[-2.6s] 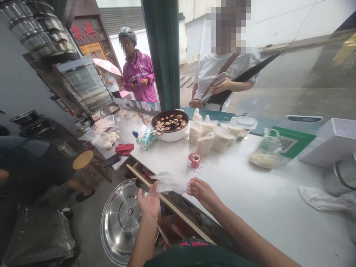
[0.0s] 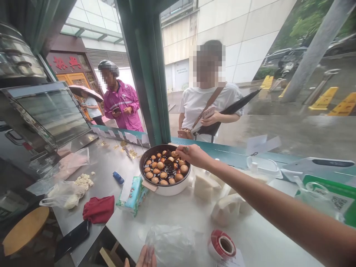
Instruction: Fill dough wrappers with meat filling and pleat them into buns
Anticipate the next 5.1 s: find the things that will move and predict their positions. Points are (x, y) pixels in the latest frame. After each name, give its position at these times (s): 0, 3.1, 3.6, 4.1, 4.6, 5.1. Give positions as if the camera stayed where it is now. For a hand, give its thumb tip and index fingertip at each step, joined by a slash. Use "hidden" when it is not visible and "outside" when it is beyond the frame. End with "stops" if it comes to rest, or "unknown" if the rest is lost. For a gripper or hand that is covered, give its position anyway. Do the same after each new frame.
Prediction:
small clear plastic bag: hidden hidden hidden (176, 242) (170, 234) (167, 224)
metal ladle: (174, 157) (181, 158) (185, 154) (173, 167) (178, 185) (180, 182)
brown tea egg: hidden hidden hidden (160, 176) (160, 183) (163, 185)
right hand: (176, 152)/(178, 156) (180, 151)/(181, 158) (191, 139)/(191, 145) (184, 152)/(183, 158) (190, 188)/(182, 189) (198, 168)/(192, 174)

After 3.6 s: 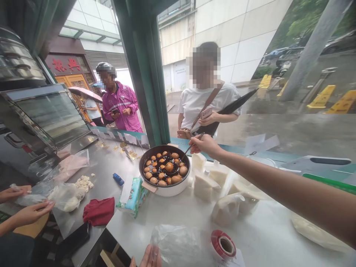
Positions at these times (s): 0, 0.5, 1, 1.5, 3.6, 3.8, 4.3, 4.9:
small clear plastic bag: hidden (176, 244) (170, 236) (167, 226) (176, 251) (176, 255) (176, 254) (171, 256)
metal ladle: (184, 156) (171, 167) (172, 182) (172, 179) (188, 248) (200, 231) (175, 170) (168, 169)
brown tea egg: hidden (159, 177) (159, 185) (162, 186) (175, 251) (175, 255) (175, 254) (171, 257)
right hand: (190, 140)/(190, 146) (183, 154)/(181, 160) (188, 190)/(181, 190) (197, 169)/(191, 175) outside (256, 235)/(244, 238) (194, 178)/(189, 179) (173, 196)/(169, 181)

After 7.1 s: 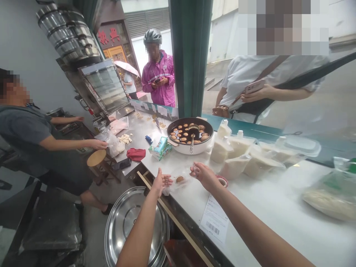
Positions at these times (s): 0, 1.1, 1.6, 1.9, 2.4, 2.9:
small clear plastic bag: (180, 180) outside outside outside outside outside
brown tea egg: (180, 179) outside outside outside hidden hidden
left hand: (160, 168)/(172, 176) (326, 222)/outside (290, 241)/(333, 259) (299, 253)/outside (295, 247)/outside (296, 248)/outside
right hand: (194, 162)/(196, 167) outside outside outside outside outside

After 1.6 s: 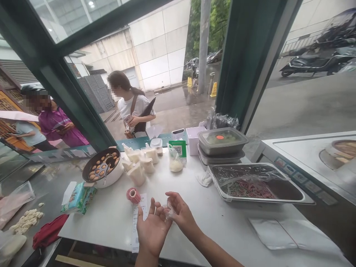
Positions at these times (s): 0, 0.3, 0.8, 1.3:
small clear plastic bag: (169, 212) (174, 218) (170, 215) (174, 213)
left hand: (145, 204)/(152, 199) (147, 208)/(157, 204) (143, 206)/(154, 202) (144, 206)/(153, 202)
right hand: (165, 208)/(166, 195) (173, 217)/(172, 201) (179, 220)/(170, 198) (173, 216)/(166, 201)

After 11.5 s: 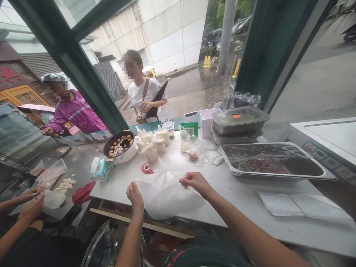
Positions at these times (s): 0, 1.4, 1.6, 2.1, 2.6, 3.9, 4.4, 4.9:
small clear plastic bag: (194, 154) (194, 154) (194, 154) (194, 154) (194, 154) (194, 154) (196, 152) (186, 166)
brown tea egg: (194, 156) (194, 156) (194, 156) (194, 156) (194, 156) (194, 156) (187, 166) (180, 175)
large translucent carrier bag: (164, 194) (179, 191) (177, 184) (173, 179) (172, 184) (174, 184) (176, 192) (175, 190)
clear bag of pale buns: (186, 143) (186, 143) (186, 143) (186, 143) (186, 143) (178, 173) (175, 191) (173, 189)
left hand: (135, 183)/(137, 178) (147, 177)/(163, 178) (143, 175)/(157, 174) (160, 181)/(180, 182) (134, 184)/(146, 178) (152, 173)/(164, 171) (146, 175)/(156, 170) (144, 172)/(156, 170)
right hand: (181, 180)/(185, 183) (185, 184)/(185, 168) (182, 171)/(185, 174) (173, 178)/(183, 180) (197, 175)/(196, 174) (178, 148)/(175, 152) (187, 146)/(190, 145) unknown

